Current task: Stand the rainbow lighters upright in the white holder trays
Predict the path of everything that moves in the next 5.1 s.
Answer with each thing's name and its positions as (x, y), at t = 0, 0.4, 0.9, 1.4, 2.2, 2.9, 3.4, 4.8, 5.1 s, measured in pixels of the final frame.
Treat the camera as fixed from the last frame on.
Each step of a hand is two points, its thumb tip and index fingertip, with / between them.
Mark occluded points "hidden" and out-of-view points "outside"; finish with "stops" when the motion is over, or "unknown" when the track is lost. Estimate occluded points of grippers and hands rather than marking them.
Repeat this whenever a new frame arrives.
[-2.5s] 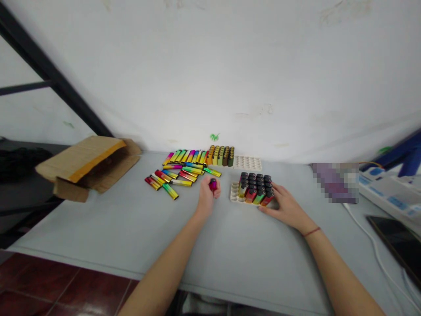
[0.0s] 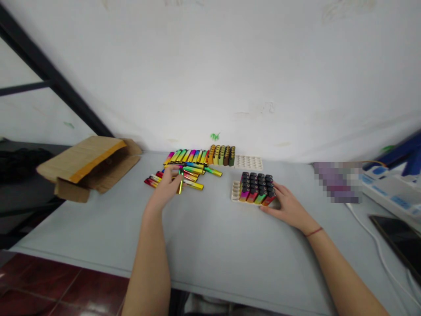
green and gold lighter: (181, 182) (197, 176) (202, 180) (195, 179) (198, 179) (236, 177) stops
left hand: (185, 176)/(182, 170) (203, 165)/(201, 167) (199, 163)/(204, 184) (193, 172)/(197, 181) (195, 169)/(202, 181) (232, 172)/(234, 169) (235, 176)/(238, 173) (199, 196)/(199, 188) (203, 187)/(198, 186)

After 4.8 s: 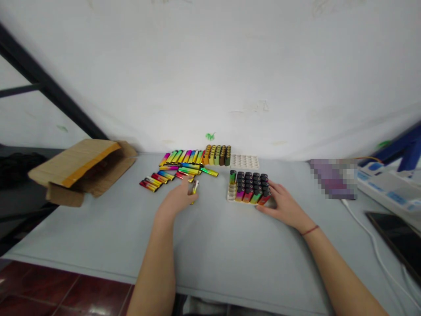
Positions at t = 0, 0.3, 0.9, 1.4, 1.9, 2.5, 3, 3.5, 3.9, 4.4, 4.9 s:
silver and gold lighter: (195, 187) (195, 186) (201, 183) (197, 181) (201, 181) (210, 179) (223, 180) (232, 183) stops
left hand: (196, 197)/(195, 189) (200, 188)/(194, 188) (193, 165)/(204, 182) (192, 173)/(200, 184) (196, 171)/(205, 182) (204, 168)/(211, 177) (224, 176)/(226, 173) (230, 182)/(234, 178) (229, 183)/(232, 175) (221, 179)/(227, 169) (164, 176)/(160, 173)

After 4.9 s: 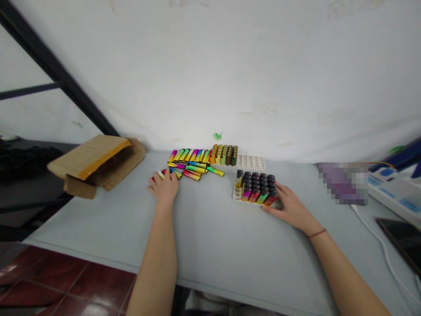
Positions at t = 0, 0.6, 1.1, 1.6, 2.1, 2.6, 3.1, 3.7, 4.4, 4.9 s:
green and gold lighter: (216, 171) (216, 171) (216, 173) (219, 172) (216, 183) (213, 180) (213, 180) (216, 179) (238, 184) (238, 185)
red and gold lighter: (155, 180) (161, 179) (166, 178) stops
left hand: (171, 173)/(167, 170) (185, 167)/(182, 161) (218, 179)/(214, 179) (221, 174)/(222, 172) (211, 165)/(219, 181) (209, 170)/(214, 183) (207, 170)/(214, 183) (212, 168)/(219, 179) (237, 182)/(237, 179) (232, 182)/(238, 179)

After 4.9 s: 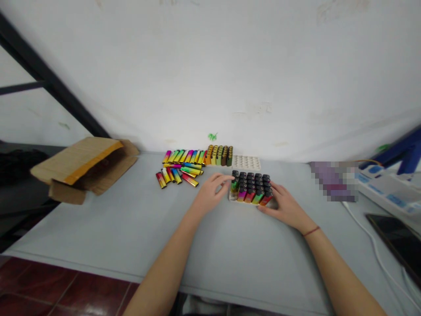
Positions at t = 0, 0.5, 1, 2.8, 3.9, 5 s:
red and gold lighter: (190, 180) (190, 186) (196, 184) hidden (215, 182) (231, 187)
left hand: (227, 183)/(234, 179) (190, 180)/(190, 182) (196, 188)/(195, 186) unknown

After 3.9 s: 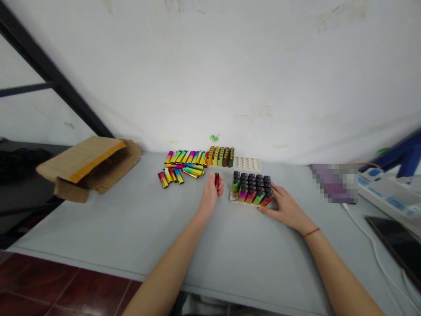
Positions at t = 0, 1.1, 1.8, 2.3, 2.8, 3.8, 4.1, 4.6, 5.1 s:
red and gold lighter: (217, 183) (234, 186) (237, 189) stops
green and gold lighter: (192, 171) (192, 171) (192, 171) (194, 173) (195, 179) (216, 173) (218, 178) (217, 183) (213, 183)
left hand: (215, 171)/(220, 180) (237, 192)/(234, 186) (232, 189)/(236, 184) (199, 176)/(198, 171) (198, 179)/(191, 176) (220, 173)/(220, 175) (218, 172)/(220, 180) (217, 172)/(219, 187) (210, 175)/(215, 187)

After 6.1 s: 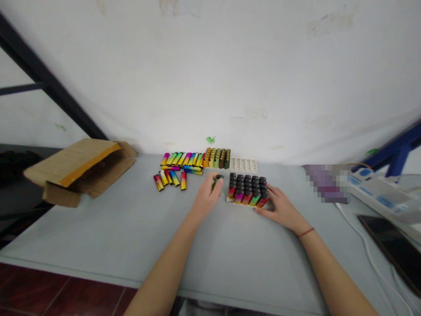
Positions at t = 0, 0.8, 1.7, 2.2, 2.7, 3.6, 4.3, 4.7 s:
magenta and gold lighter: (239, 197) (239, 197) (239, 197) (239, 197) (275, 198) (246, 165) (240, 162) (240, 162)
green and gold lighter: (216, 182) (230, 195) (232, 195) (231, 196) (266, 195) (240, 165) (234, 162) (234, 162)
white tray of black-capped lighters: (248, 192) (248, 192) (248, 192) (248, 192) (285, 197) (252, 162) (246, 159) (246, 159)
empty white holder tray: (244, 165) (244, 165) (244, 165) (244, 165) (244, 164) (237, 193) stops
left hand: (222, 180)/(221, 179) (229, 193)/(230, 190) (230, 195)/(232, 193) (216, 180)/(219, 174) (250, 179)/(249, 169) (240, 207)/(241, 205) (236, 204)/(244, 199) (229, 207)/(228, 181)
right hand: (256, 208)/(256, 187) (255, 208)/(256, 188) (256, 208)/(257, 188) (254, 209)/(256, 187) (289, 213)/(293, 198) (258, 173)/(260, 172) (252, 189)/(255, 174) (247, 208)/(247, 183)

